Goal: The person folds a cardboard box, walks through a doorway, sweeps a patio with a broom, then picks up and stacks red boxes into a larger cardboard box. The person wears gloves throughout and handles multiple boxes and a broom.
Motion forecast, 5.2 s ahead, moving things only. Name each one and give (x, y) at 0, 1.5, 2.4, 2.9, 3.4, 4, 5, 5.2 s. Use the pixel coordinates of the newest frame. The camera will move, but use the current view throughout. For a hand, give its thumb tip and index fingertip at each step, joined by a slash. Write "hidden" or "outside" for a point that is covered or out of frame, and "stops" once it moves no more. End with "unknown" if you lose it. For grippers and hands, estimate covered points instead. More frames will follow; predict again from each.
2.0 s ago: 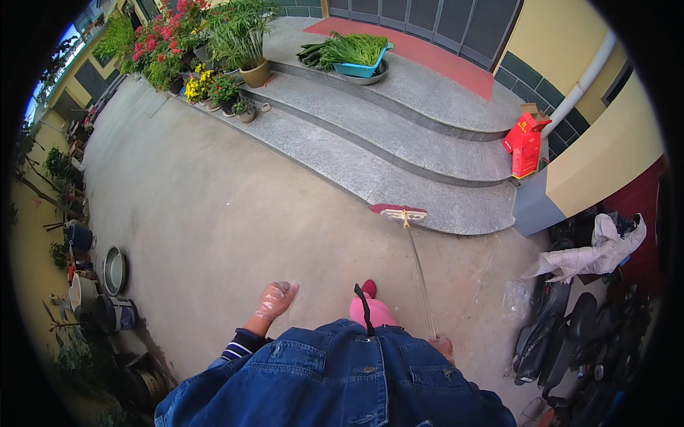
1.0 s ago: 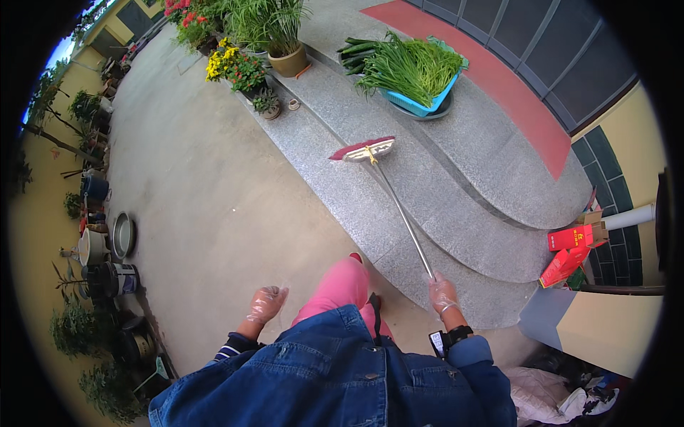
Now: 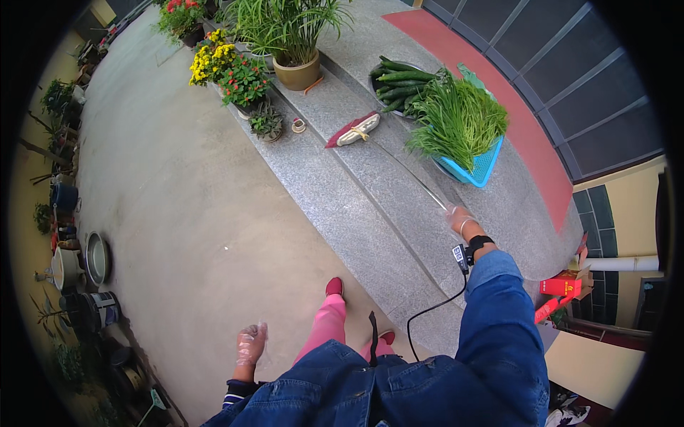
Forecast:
red-bristled broom with metal handle: (383, 149) (512, 334) (501, 367) (508, 354) (470, 370) (464, 388) (409, 387) (443, 375)
left hand: (264, 325)/(264, 337) (399, 333)/(384, 341) (401, 324)/(386, 332) (399, 340)/(384, 349) (415, 325)/(400, 326) (413, 322)/(398, 324) (342, 332)/(324, 333) (318, 348)/(300, 351)
right hand: (445, 215)/(446, 207) (480, 378)/(477, 378) (466, 388)/(466, 388) (477, 365)/(476, 366) (426, 407)/(430, 404) (414, 426)/(425, 424) outside (399, 424)/(407, 418)

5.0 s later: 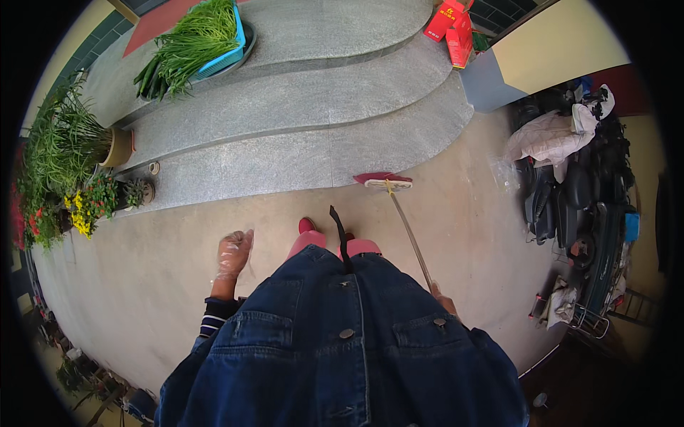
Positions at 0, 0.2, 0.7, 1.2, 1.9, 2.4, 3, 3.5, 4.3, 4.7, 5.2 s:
red-bristled broom with metal handle: (402, 213) (411, 174) (376, 189) (370, 234) (317, 238) (326, 215) (278, 189) (208, 221) (177, 195) (181, 215) (254, 137)
left hand: (250, 232)/(242, 247) (253, 262)/(248, 277) (258, 297)/(256, 312) (219, 334)/(222, 346) (221, 334)/(223, 346) (213, 318)/(215, 329) (218, 336)/(224, 348) (203, 334)/(211, 344) (187, 315)/(196, 324) (178, 298)/(186, 310) (201, 302)/(208, 312)
right hand: (433, 288)/(432, 298) (434, 252)/(437, 240) (404, 263)/(408, 244) (403, 299)/(408, 284) (368, 301)/(372, 284) (386, 286)/(389, 272) (351, 224)/(350, 209) (272, 217)/(273, 202) (221, 185)/(221, 174) (237, 189)/(236, 182) (343, 180)/(346, 165)

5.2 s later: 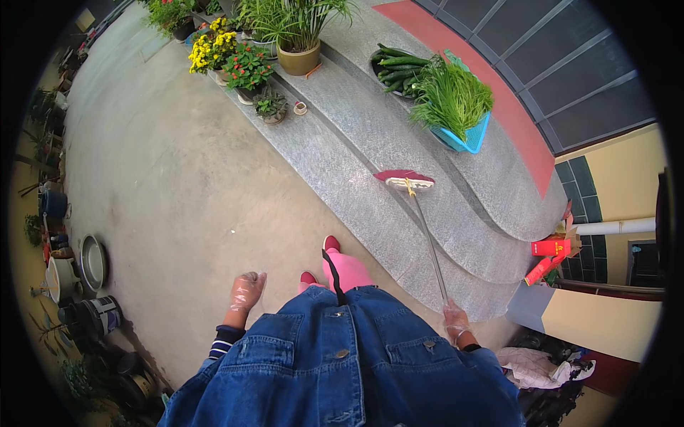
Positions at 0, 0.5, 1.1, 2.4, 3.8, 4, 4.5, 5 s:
red-bristled broom with metal handle: (421, 217) (410, 151) (366, 107) (500, 303) (555, 253) (566, 252) (567, 248) (574, 276)
left hand: (263, 275)/(257, 285) (274, 263)/(270, 276) (285, 269)/(283, 284) (343, 269)/(329, 275) (474, 207)/(460, 207) (493, 207)/(482, 205) (503, 226)/(493, 224) (532, 242)/(525, 238)
right hand: (444, 307)/(448, 297) (457, 224)/(455, 220) (417, 153)/(414, 143) (470, 372)/(470, 370) (521, 331)/(519, 330) (530, 326)/(526, 326) (530, 303)/(528, 302) (534, 341)/(532, 337)

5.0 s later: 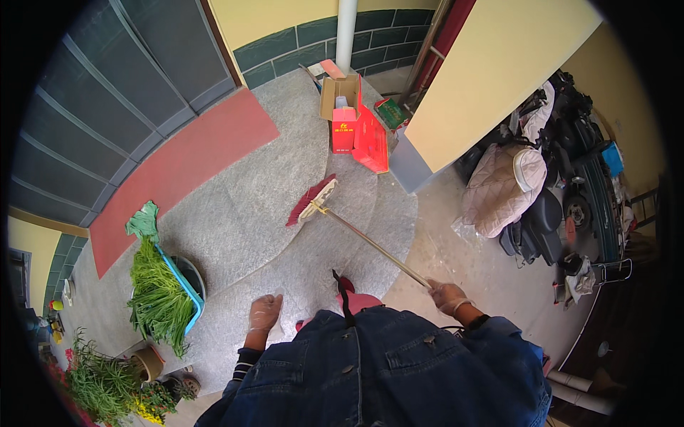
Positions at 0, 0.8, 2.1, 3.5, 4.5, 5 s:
red-bristled broom with metal handle: (349, 226) (275, 172) (308, 147) (308, 147) hidden hidden
red cardboard box with brown interior and flaps: (342, 117) (342, 117) (342, 117) (352, 189) (479, 277) (527, 342)
red box with white interior: (370, 141) (370, 141) (384, 142) (438, 203) (524, 351) (510, 394)
left hand: (280, 297)/(273, 307) (301, 249)/(304, 264) (347, 142)/(339, 121) (345, 166)/(339, 164) (514, 279)/(512, 278) (547, 347)/(547, 344)
right hand: (429, 290)/(427, 280) (330, 232)/(331, 227) (396, 155)/(397, 154) (460, 227)/(458, 227) (516, 377)/(522, 372) (503, 417)/(505, 415)

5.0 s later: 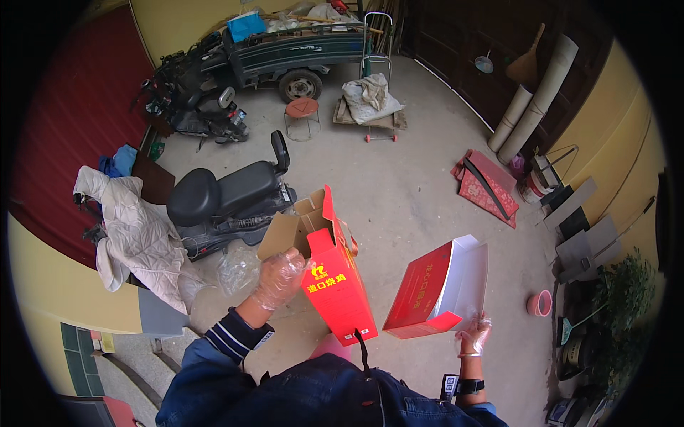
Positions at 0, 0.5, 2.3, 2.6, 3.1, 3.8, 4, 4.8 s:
red cardboard box with brown interior and flaps: (326, 267) (368, 131) (265, 41) (265, 36) (271, 41) (281, 46) (283, 45) (288, 76)
red box with white interior: (438, 290) (466, 200) (313, 2) (309, 12) (309, 12) (309, 12) hidden hidden
left hand: (309, 264)/(298, 268) (351, 125)/(347, 126) (259, 46)/(258, 45) (259, 43)/(259, 40) (271, 47)/(272, 44) (282, 45)/(278, 52) (284, 41)/(285, 53) (286, 74)/(286, 79)
right hand: (474, 315)/(475, 307) (503, 218)/(502, 215) (311, 8)/(315, 14) (289, 32)/(296, 36) (277, 36)/(278, 42) (298, 49)/(297, 51) (299, 47)/(298, 49) (287, 89)/(286, 88)

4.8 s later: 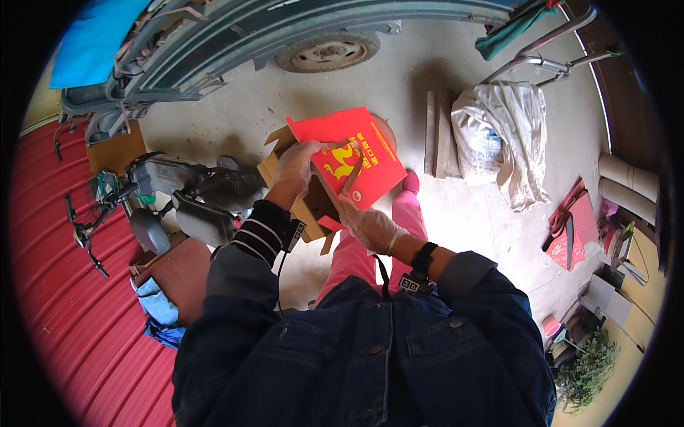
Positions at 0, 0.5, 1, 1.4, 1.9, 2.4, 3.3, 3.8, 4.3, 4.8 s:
red cardboard box with brown interior and flaps: (337, 171) (337, 170) (354, 165) (364, 164) (373, 156) (374, 152) (376, 158) (379, 159) (379, 160) (384, 159)
left hand: (318, 137)/(319, 139) (349, 143)/(352, 138) (364, 133)/(368, 135) (375, 132)/(380, 137) (383, 125)/(385, 128) (377, 121)/(381, 126) (387, 121)/(390, 124) (388, 123)/(390, 124) (388, 120)/(391, 126) (384, 141)/(389, 149)
right hand: (353, 228)/(345, 214) (371, 168)/(371, 149) (376, 137)/(373, 134) (390, 135)/(386, 131) (402, 126)/(396, 123) (404, 125)/(401, 120) (411, 120)/(395, 116) (407, 115)/(393, 114) (413, 112)/(397, 112) (434, 138)/(430, 139)

